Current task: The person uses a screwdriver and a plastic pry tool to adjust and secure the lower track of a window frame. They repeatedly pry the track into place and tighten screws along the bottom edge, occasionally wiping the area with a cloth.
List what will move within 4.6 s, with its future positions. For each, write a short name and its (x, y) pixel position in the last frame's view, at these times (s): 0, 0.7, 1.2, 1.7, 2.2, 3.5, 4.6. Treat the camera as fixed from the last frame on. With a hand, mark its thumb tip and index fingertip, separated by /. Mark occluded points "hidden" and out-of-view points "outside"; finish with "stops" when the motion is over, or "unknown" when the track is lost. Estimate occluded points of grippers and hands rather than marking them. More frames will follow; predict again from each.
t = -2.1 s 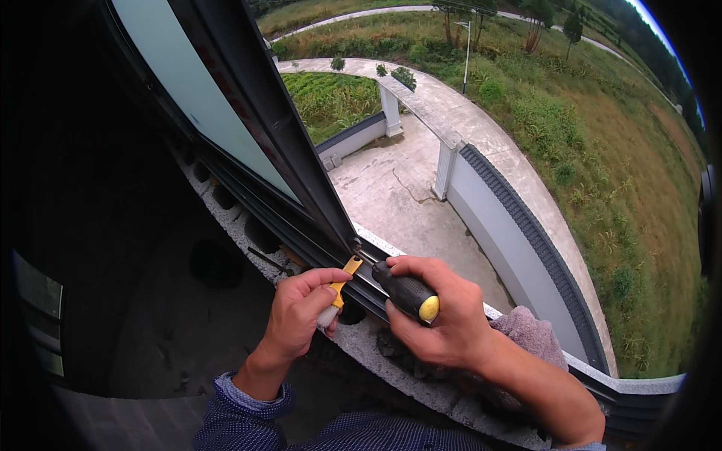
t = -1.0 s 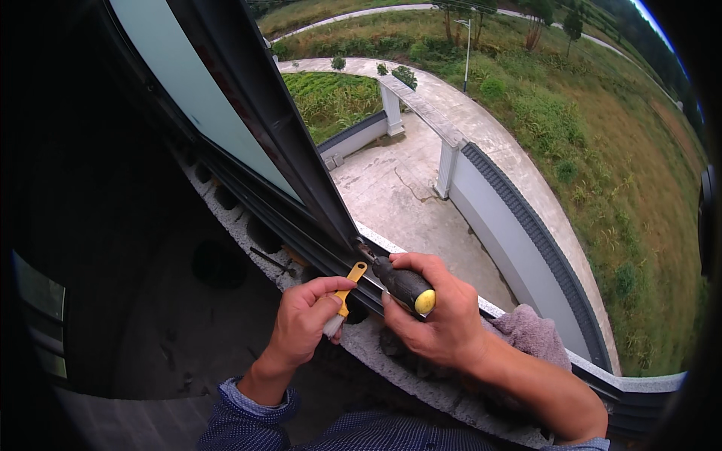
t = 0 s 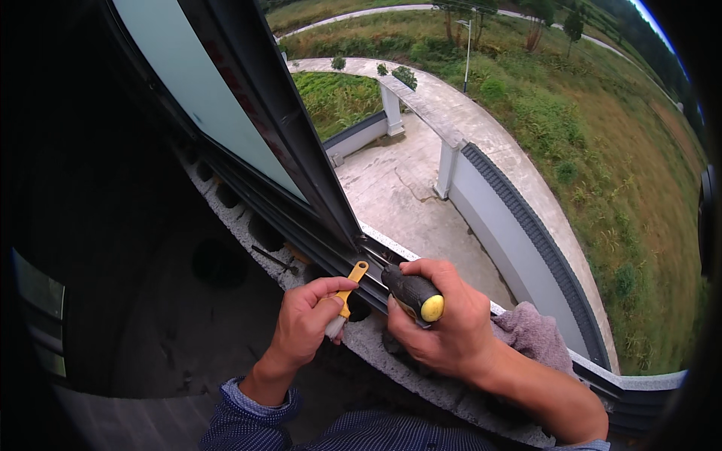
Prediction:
black and yellow screwdriver: (407, 289) (414, 286) (410, 294) (436, 299) (449, 302) (440, 283) (455, 281)
small yellow-handled brush: (344, 300) (348, 301) (346, 304) (343, 294) (352, 268) (376, 273) (365, 244)
left hand: (339, 297)/(355, 287) (342, 299)/(358, 288) (341, 303)/(357, 292) (342, 299)/(355, 283) (346, 279)/(356, 252) (379, 253)/(378, 261) (387, 251)/(371, 242)
right hand: (392, 308)/(408, 266) (398, 304)/(415, 263) (397, 310)/(413, 270) (420, 316)/(439, 276) (430, 319)/(454, 279) (427, 298)/(445, 268) (443, 293)/(459, 270)

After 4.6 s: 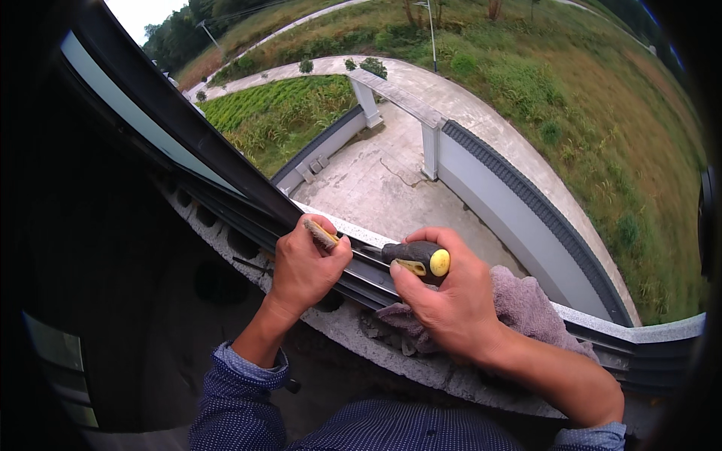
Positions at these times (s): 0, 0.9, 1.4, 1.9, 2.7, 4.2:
small yellow-handled brush: (324, 236) (318, 240) (315, 241) (324, 232) (317, 231) (323, 252)
left hand: (346, 239)/(330, 233) (339, 247)/(327, 239) (338, 247)/(327, 241) (345, 241)/(334, 235) (342, 237)/(332, 230) (344, 258)/(333, 245)
right hand: (396, 270)/(412, 244) (391, 263)/(403, 241) (390, 267)/(404, 243) (389, 265)/(405, 240) (388, 263)/(403, 226) (408, 276)/(421, 254)

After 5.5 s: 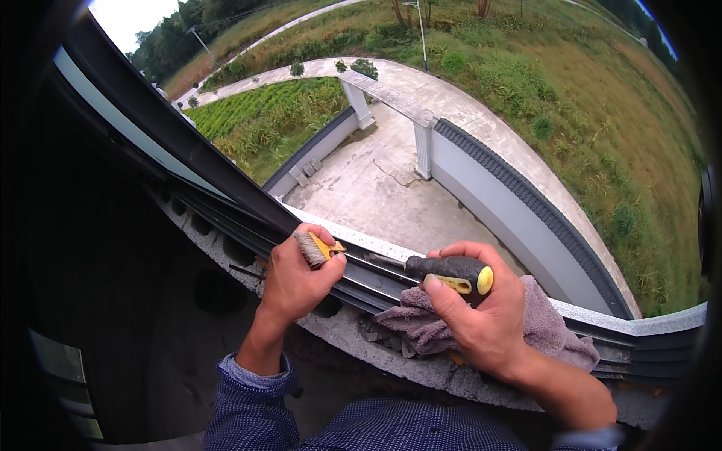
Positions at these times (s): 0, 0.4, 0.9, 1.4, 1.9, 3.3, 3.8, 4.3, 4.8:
black and yellow screwdriver: (438, 272) (422, 272) (418, 270) (426, 274) (419, 272) (415, 272) (472, 239) (425, 307) (330, 374)
small yellow-handled brush: (320, 248) (325, 245) (325, 248) (330, 257) (333, 256) (323, 242) (330, 258) (332, 307) (300, 340)
left hand: (338, 255)/(328, 244) (345, 255)/(336, 243) (347, 259)/(338, 245) (351, 267)/(342, 252) (355, 266)/(346, 251) (344, 250)/(333, 242) (360, 268)/(347, 249) (356, 317)/(343, 297) (308, 339)/(337, 351)
right hand: (429, 281)/(443, 255) (409, 284)/(425, 258) (407, 279)/(421, 258) (414, 283)/(430, 259) (407, 283)/(423, 259) (404, 284)/(419, 258) (465, 255)/(477, 227) (414, 343)/(435, 295) (351, 418)/(326, 403)

